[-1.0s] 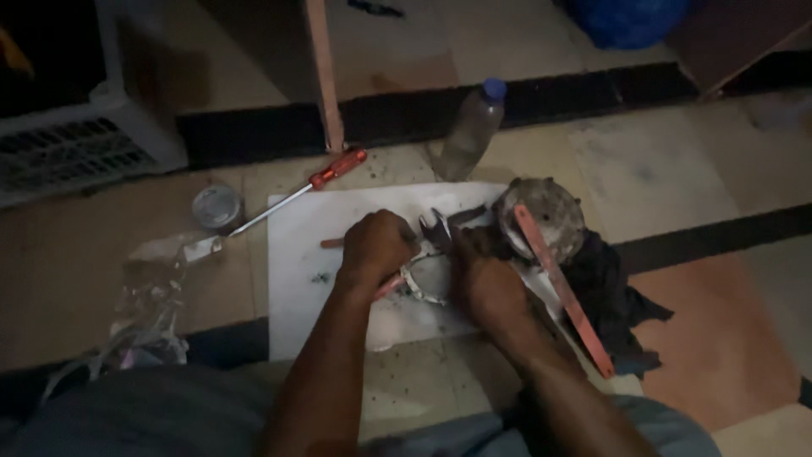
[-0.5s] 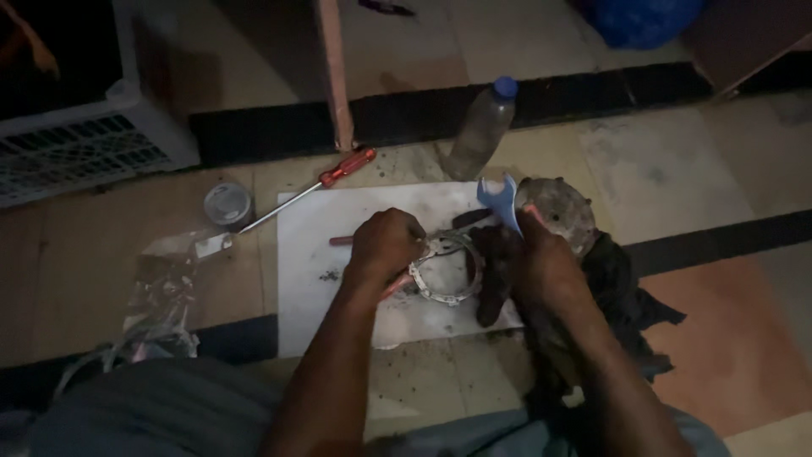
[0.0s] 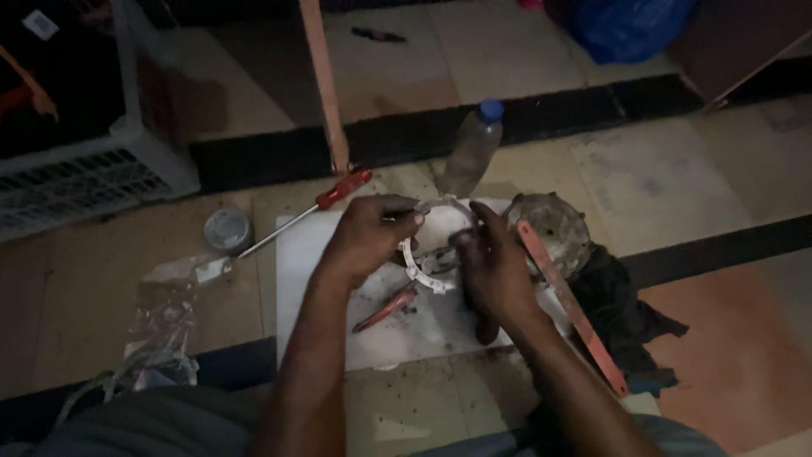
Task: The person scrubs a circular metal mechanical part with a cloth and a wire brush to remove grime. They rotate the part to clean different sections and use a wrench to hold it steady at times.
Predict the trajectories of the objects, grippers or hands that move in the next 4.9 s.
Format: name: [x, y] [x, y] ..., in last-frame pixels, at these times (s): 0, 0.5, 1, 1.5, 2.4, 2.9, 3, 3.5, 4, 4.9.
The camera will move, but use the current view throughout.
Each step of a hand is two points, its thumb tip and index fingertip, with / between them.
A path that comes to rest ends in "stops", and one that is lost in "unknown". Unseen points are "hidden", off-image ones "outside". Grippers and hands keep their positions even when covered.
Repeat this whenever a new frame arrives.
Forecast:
toothed metal clutch ring: [441, 245] [441, 223] [409, 216] [475, 252] [461, 240] [479, 249] [466, 242] [462, 243] [473, 245] [490, 265]
silver open-end wrench: [521, 312] [536, 360] stops
left hand: [420, 220]/[418, 208] [387, 195]/[446, 185] [324, 172]/[398, 143] [404, 197]/[475, 183] [410, 201]/[476, 196] [416, 199]/[484, 199] [416, 198]/[481, 200] [415, 197]/[479, 195] [417, 199]/[478, 197] [432, 198]/[494, 197]
right hand: [464, 241]/[475, 208] [467, 175]/[464, 170] [461, 249]/[453, 231] [449, 278]/[444, 263] [452, 279]/[452, 262] [450, 268]/[448, 254] [446, 265]/[446, 254] [445, 273]/[447, 262] [445, 274]/[448, 264] [447, 273]/[447, 257]

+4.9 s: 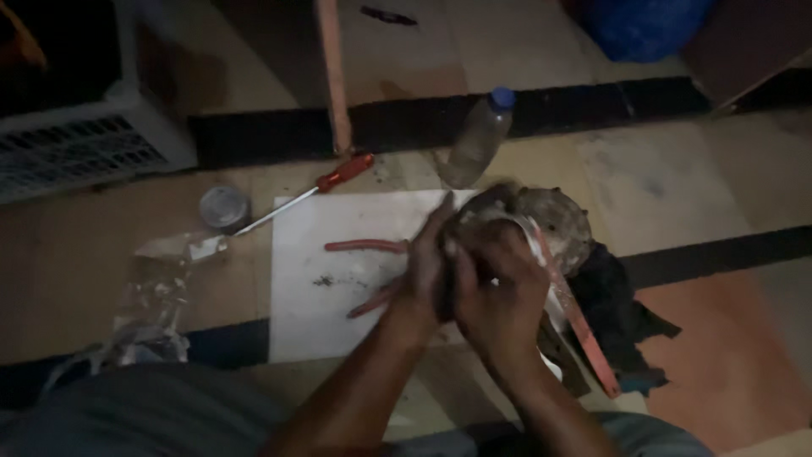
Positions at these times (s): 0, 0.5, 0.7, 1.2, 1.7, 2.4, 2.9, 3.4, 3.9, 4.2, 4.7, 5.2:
toothed metal clutch ring: [492, 256] [483, 239] [466, 230] [463, 231] [484, 245] [487, 243] [486, 222] [398, 179] [432, 209] [472, 257] [508, 242] [489, 244]
red hacksaw blade: [577, 315] [577, 315] [577, 315] [577, 315] [577, 315] [577, 315] [577, 315] [577, 315] [560, 290] [570, 250] [580, 272] [592, 300]
short dark scraper strip: hidden hidden hidden hidden hidden hidden [452, 258] [442, 272] [433, 284] hidden hidden hidden
left hand: [437, 185]/[500, 188] [425, 180]/[489, 176] [417, 178]/[482, 175] [419, 181]/[480, 175] [432, 188]/[492, 184] [433, 189]/[506, 180] [426, 171]/[496, 154] [331, 150]/[399, 128] [344, 142]/[453, 158] [427, 169]/[508, 210] [457, 192]/[517, 183] [445, 194]/[508, 181]
right hand: [449, 262]/[450, 246] [448, 265]/[451, 255] [446, 265]/[448, 253] [445, 267]/[449, 255] [453, 261]/[457, 249] [543, 221]/[538, 212] [455, 269]/[453, 255] [455, 275]/[452, 262] [544, 250]/[560, 242] [524, 228]/[536, 200] [522, 220]/[540, 191] [508, 228]/[509, 192]

